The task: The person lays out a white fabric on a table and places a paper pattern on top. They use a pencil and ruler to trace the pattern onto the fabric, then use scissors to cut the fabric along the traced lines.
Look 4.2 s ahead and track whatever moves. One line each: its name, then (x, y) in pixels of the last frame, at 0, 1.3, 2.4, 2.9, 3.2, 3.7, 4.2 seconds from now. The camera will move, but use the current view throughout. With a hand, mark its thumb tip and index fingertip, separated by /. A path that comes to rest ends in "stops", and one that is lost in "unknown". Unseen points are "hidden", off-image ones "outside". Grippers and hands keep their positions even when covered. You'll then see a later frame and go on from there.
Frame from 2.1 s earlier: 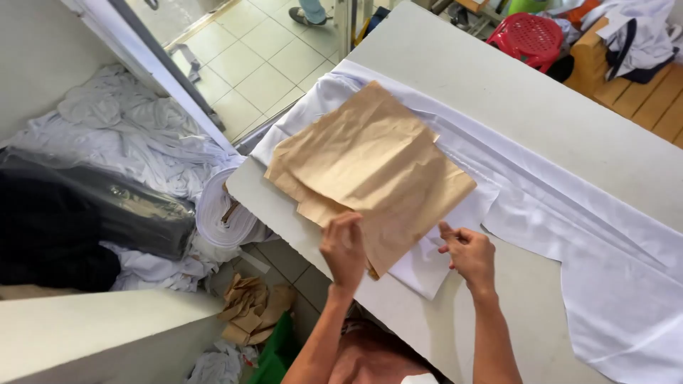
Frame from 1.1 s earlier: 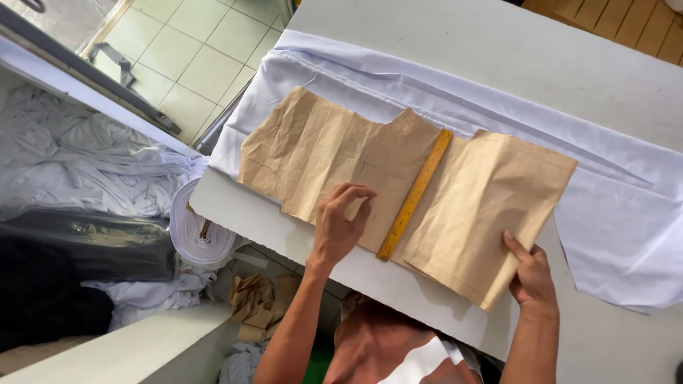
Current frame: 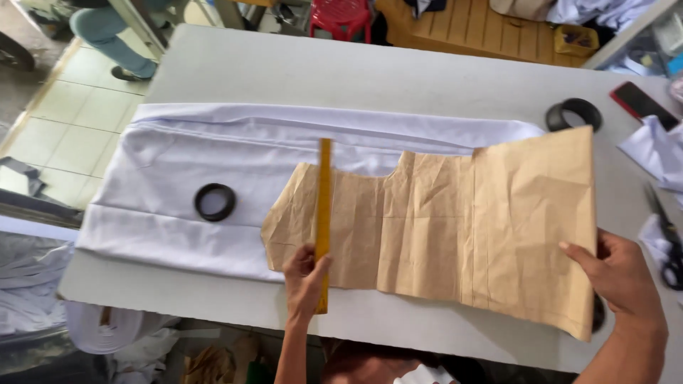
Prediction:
brown paper pattern: (438, 229) (450, 218) (437, 228) (528, 236) outside (671, 212) (662, 221)
yellow ruler: (323, 224) (306, 222) (394, 245) (570, 247) outside outside (669, 242)
left hand: (329, 254)/(325, 256) (313, 239)/(305, 251) (401, 266)/(392, 271) (599, 287)/(581, 282) outside outside (613, 304)/(622, 296)
right hand: (564, 246)/(564, 245) (522, 234)/(528, 233) (469, 248)/(475, 231) (611, 277)/(620, 242) outside outside (620, 202)/(627, 191)

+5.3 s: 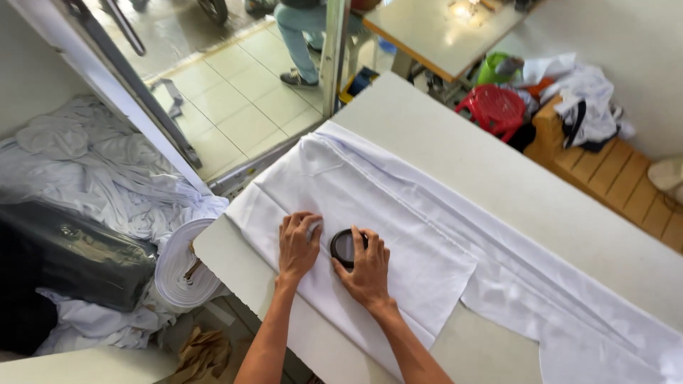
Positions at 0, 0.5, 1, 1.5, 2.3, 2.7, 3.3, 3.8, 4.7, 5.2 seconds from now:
large white fabric piece: (470, 261) (470, 261) (470, 261) (455, 266) (599, 144) (491, 239) (421, 289) (419, 284) (425, 304) (418, 295)
small black ring weight: (348, 247) (512, 224) (592, 243) (585, 249) stops
left hand: (319, 228)/(320, 220) (323, 239)/(326, 220) (328, 233)/(326, 219) (397, 174)/(404, 161) (368, 36)/(366, 35) unknown
right hand: (333, 261)/(352, 227) (496, 225)/(527, 212) (584, 246)/(608, 240) (626, 331)/(635, 315) outside outside outside outside outside outside

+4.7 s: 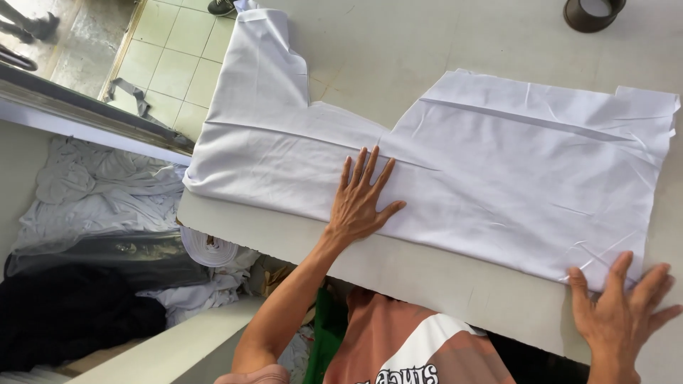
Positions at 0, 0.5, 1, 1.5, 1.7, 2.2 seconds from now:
large white fabric piece: (416, 176) (411, 170) (400, 162) stops
left hand: (406, 202)/(395, 158) (400, 194)/(390, 151) (451, 209)/(450, 163) (453, 215)/(449, 165) stops
right hand: (577, 275)/(635, 251) (545, 230)/(592, 204) (547, 225)/(596, 205) (586, 239)/(635, 224) (558, 226)/(607, 206) (508, 169)/(547, 146)

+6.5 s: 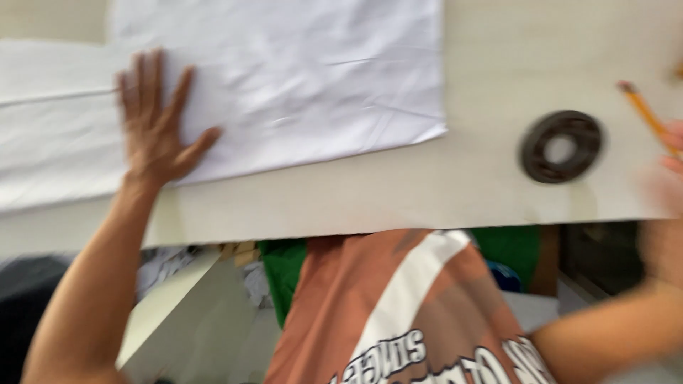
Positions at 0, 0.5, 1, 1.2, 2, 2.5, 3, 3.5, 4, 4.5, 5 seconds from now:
dark metal ball bearing: (561, 147) (560, 152) (532, 101) (333, 81) (38, 161) stops
left hand: (218, 129)/(189, 67) (221, 135)/(189, 76) (216, 143)/(187, 80) (216, 139)/(183, 77) (228, 142)/(186, 83) (250, 147)/(222, 82) (361, 179)/(386, 143) (375, 243)/(399, 194) (424, 238)/(437, 212) (474, 207)/(472, 185) (594, 171)/(611, 120)
right hand: (541, 155)/(615, 109) (524, 163)/(584, 141) (536, 139)/(508, 111) (337, 125)/(301, 49) (103, 175)/(42, 128) (397, 170)/(448, 134) (407, 166)/(444, 136) (435, 170)/(480, 155) (661, 58)/outside outside unknown

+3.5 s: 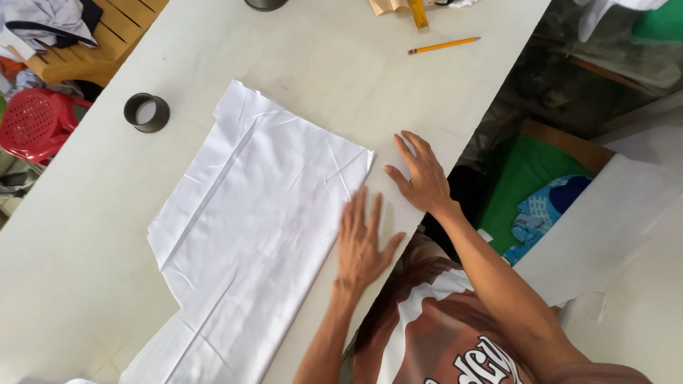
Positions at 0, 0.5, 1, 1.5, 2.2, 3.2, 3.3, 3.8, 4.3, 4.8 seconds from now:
brown paper pattern: (395, 5) (395, 5) outside (339, 31) (240, 158) (210, 274) (205, 278) (230, 269) (252, 266) (247, 268)
yellow ruler: (417, 13) (417, 13) hidden hidden (374, 48) (392, 80) stops
left hand: (407, 236)/(379, 195) (426, 202)/(413, 183) (426, 160)/(411, 153) (404, 82)/(398, 66) (249, 224)/(249, 215) (214, 368)/outside (211, 378)/outside outside (246, 346)/(204, 361) (268, 331)/(240, 345)
right hand: (384, 169)/(393, 139) (402, 33)/(408, 15) outside unknown

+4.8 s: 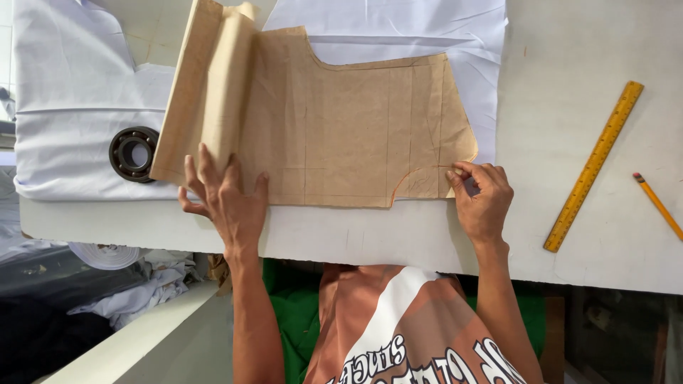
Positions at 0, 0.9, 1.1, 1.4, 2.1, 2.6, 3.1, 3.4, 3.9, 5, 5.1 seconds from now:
brown paper pattern: (315, 126) (316, 119) (312, 119) (307, 125) (308, 126) (316, 125) (326, 124) (328, 121) (326, 126) (327, 124) (328, 138)
left hand: (265, 178)/(240, 160) (368, 178)/(356, 146) (364, 177)/(351, 145) (360, 183)/(344, 150) (361, 184)/(345, 150) (383, 186)/(371, 151) (390, 180)/(376, 144) (401, 168)/(385, 131) (399, 173)/(382, 136) (387, 180)/(355, 139) (320, 163)/(284, 142)
right hand: (449, 171)/(454, 167) (453, 166)/(458, 159) (450, 166)/(455, 160) (454, 169)/(453, 164) (443, 191)/(443, 185) (509, 172)/(509, 168) (484, 197)/(485, 192) (480, 198)/(481, 194) (472, 201)/(476, 187) (471, 197)/(468, 193) (470, 196)/(466, 194)

